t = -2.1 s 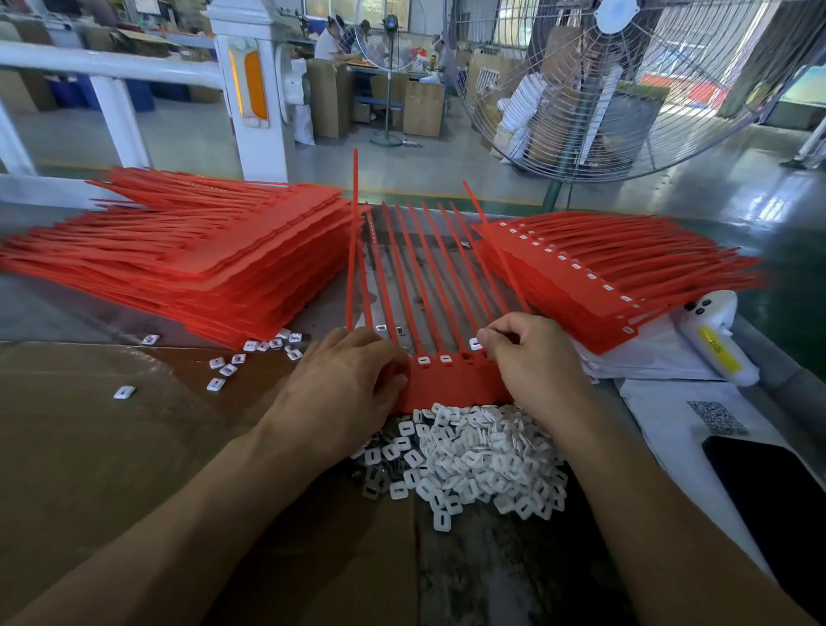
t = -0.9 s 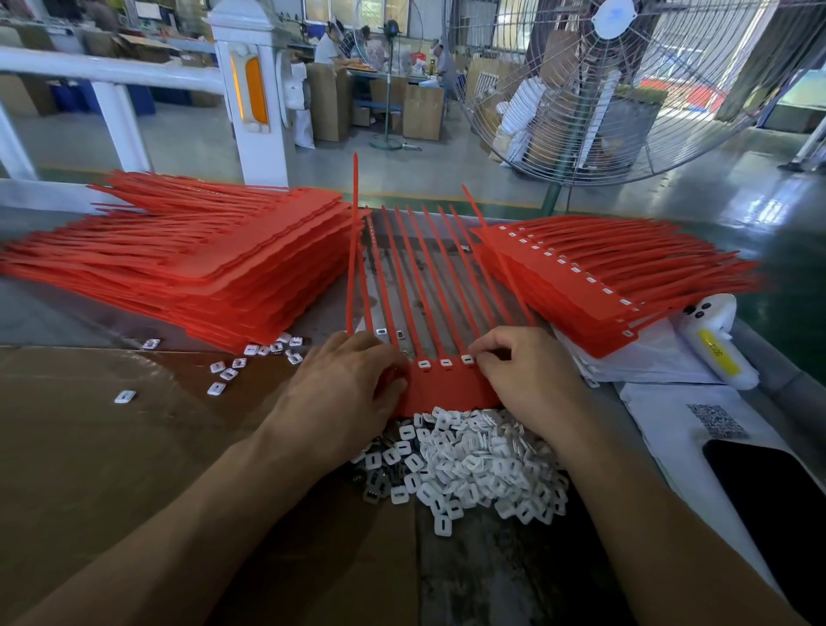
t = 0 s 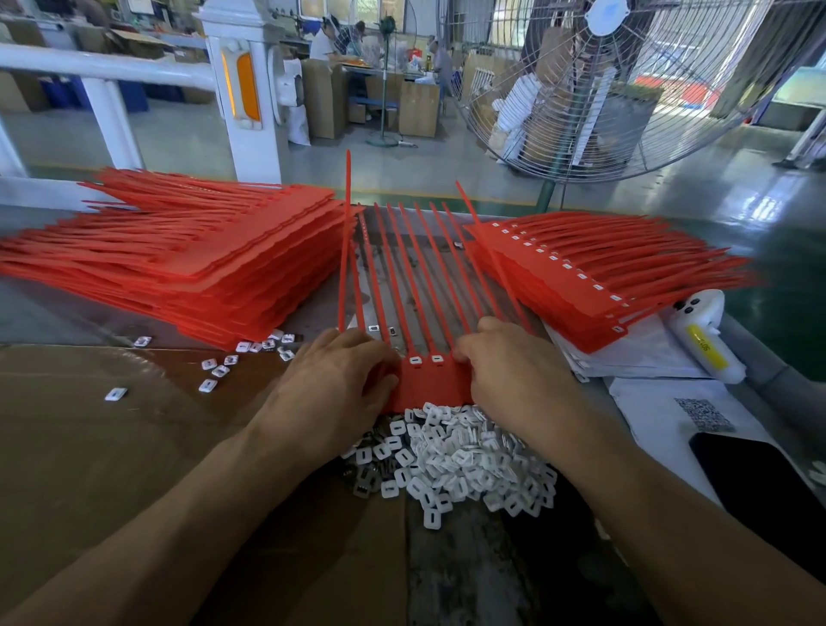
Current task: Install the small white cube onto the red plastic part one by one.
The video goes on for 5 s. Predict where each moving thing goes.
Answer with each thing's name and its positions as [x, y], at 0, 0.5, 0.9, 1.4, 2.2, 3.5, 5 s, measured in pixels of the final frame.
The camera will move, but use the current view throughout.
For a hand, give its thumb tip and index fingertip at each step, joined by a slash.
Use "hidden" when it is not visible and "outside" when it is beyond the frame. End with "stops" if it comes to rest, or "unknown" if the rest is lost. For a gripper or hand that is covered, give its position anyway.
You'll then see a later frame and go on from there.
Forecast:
red plastic seal-tie strip: [439, 379] [439, 378] [439, 379] [424, 378] [422, 383] [440, 379] [439, 379]
small white slotted cube: hidden hidden hidden hidden [438, 382] [466, 347] [481, 348]
right hand: [481, 355]/[451, 353] [478, 359]/[454, 341] [465, 361]/[448, 345] [434, 411]/[425, 396] [441, 378]/[428, 379] [468, 339]/[463, 342] [488, 334]/[483, 343]

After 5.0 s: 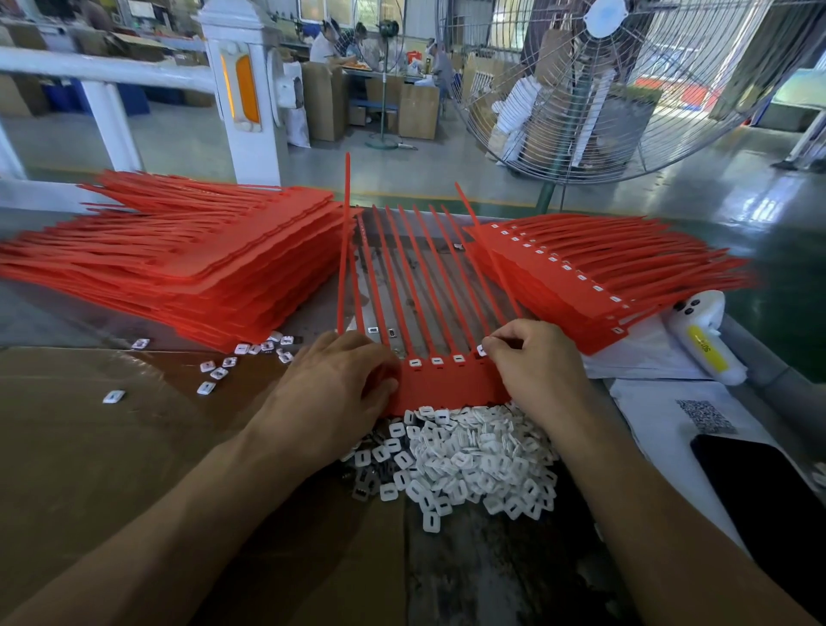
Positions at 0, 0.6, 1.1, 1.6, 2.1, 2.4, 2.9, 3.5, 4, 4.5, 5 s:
right hand: [488, 336]/[483, 345] [480, 342]/[481, 345] [497, 353]/[478, 352] [499, 354]/[481, 347] [491, 351]/[478, 347] [489, 355]/[473, 355] [475, 359]/[477, 360] [491, 353]/[481, 355] [484, 358]/[471, 356] [499, 352]/[477, 349] [495, 349]/[482, 363]

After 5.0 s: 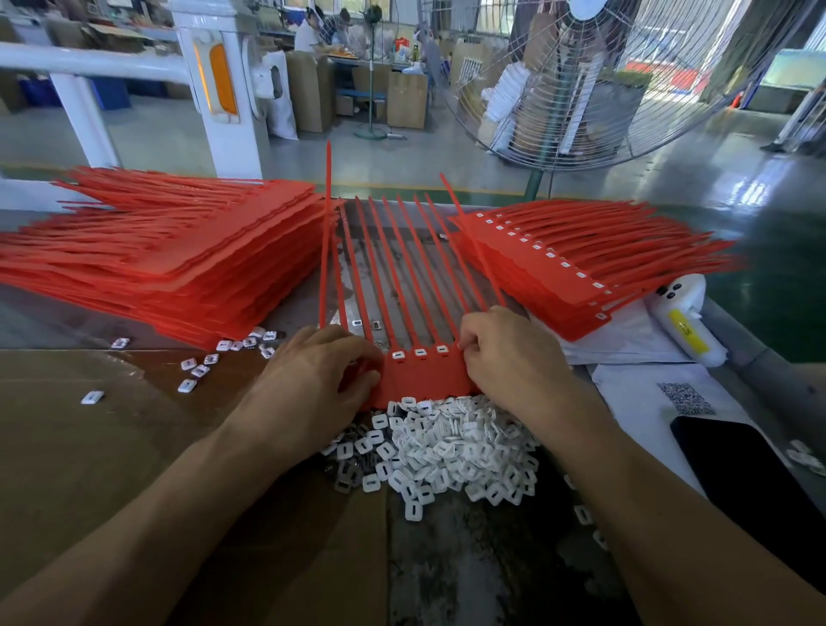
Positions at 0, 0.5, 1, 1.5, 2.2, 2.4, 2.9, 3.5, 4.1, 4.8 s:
small white slotted cube: hidden hidden hidden [420, 376] [407, 360] [406, 350] [483, 318] [484, 341] stops
left hand: [376, 369]/[386, 347] [377, 370]/[387, 346] [376, 369]/[386, 345] [378, 368]/[387, 346] [412, 367]/[405, 367] [406, 355]/[402, 361] [380, 346]/[385, 343] [379, 365]/[385, 349] stops
right hand: [479, 337]/[466, 352] [421, 395]/[423, 391] [414, 412]/[420, 408] [422, 373]/[423, 378] [409, 364]/[405, 357] [409, 351]/[404, 347] [489, 305]/[481, 311] [487, 327]/[487, 340] [485, 327]/[485, 337] [501, 342]/[477, 338]

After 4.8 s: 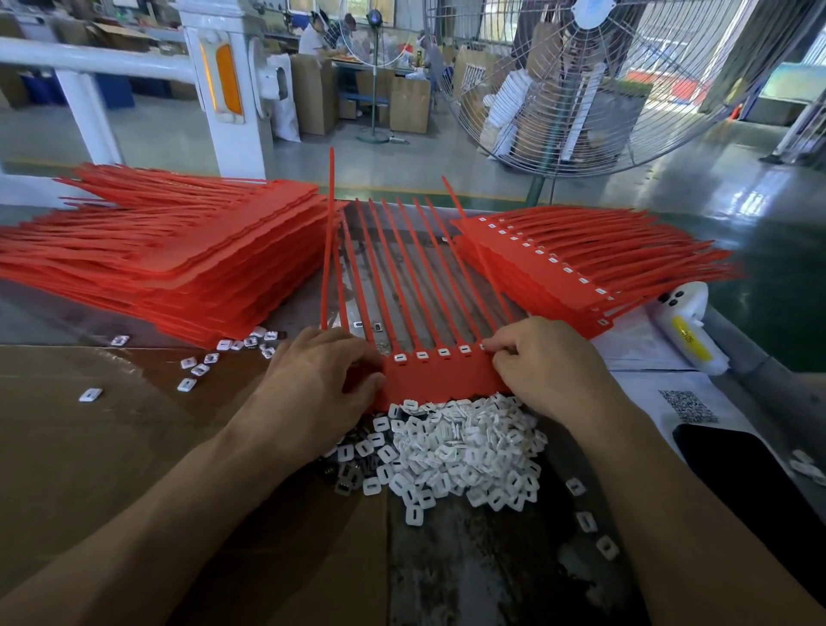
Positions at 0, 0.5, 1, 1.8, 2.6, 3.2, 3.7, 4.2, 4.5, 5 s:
small white slotted cube: hidden hidden [448, 408] [449, 358] [509, 321] [505, 341] stops
right hand: [503, 346]/[479, 343] [445, 385]/[446, 387] [442, 421]/[442, 412] [451, 362]/[447, 351] [507, 322]/[502, 310] [508, 338]/[500, 328] stops

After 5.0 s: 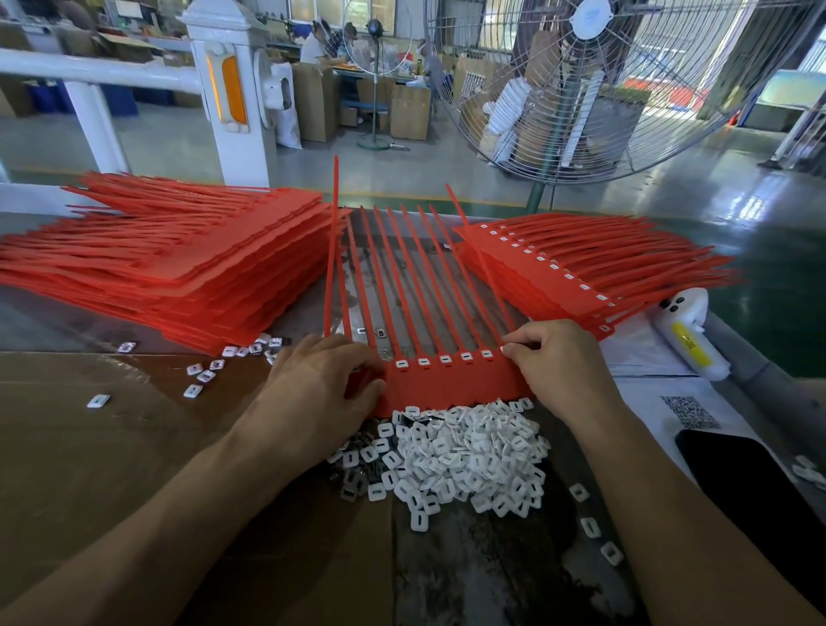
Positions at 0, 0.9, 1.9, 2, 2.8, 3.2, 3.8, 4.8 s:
small white slotted cube: hidden hidden [457, 410] [455, 413] [458, 370] [455, 363] [512, 322] [526, 344]
right hand: [507, 343]/[499, 339] [529, 352]/[500, 346] [455, 411]/[454, 403] [454, 417]/[451, 408] [457, 371]/[447, 363] [457, 360]/[445, 356] [516, 321]/[514, 319] [529, 330]/[527, 343]

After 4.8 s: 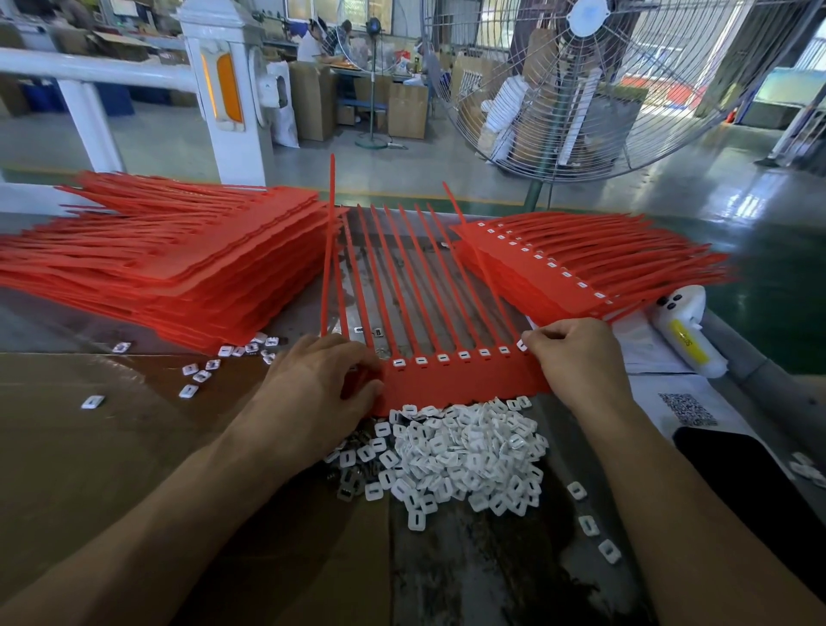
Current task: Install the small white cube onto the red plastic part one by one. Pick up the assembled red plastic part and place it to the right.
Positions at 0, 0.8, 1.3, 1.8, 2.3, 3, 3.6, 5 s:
red plastic seal-tie strip: [423, 381] [425, 380] [424, 381] [423, 381] [425, 381] [427, 382] [432, 382] [473, 309]
small white slotted cube: [443, 358] [443, 358] [443, 358] [443, 358] [443, 358] [443, 358] [445, 358] [488, 280]
small white slotted cube: [463, 355] [463, 355] [463, 355] [463, 355] [463, 355] [465, 355] [466, 351] [513, 282]
small white slotted cube: [484, 352] [484, 352] [484, 352] [484, 352] [484, 352] [486, 351] [486, 341] [537, 279]
small white slotted cube: [503, 350] [503, 350] [503, 350] [503, 350] [503, 350] [506, 344] [507, 329] [561, 277]
small white slotted cube: [523, 343] [522, 345] hidden hidden hidden [527, 335] [527, 314] [588, 271]
left hand: [382, 380]/[386, 356] [382, 379]/[386, 354] [382, 380]/[385, 357] [381, 381]/[385, 355] [362, 361]/[357, 351] [337, 347]/[317, 360] [337, 336]/[332, 344] [372, 336]/[354, 263]
right hand: [525, 329]/[523, 342] [530, 346]/[530, 359] [527, 349]/[528, 363] [525, 347]/[508, 344] [523, 354]/[516, 368] [527, 334]/[539, 334] [514, 332]/[507, 345] [570, 282]/[556, 291]

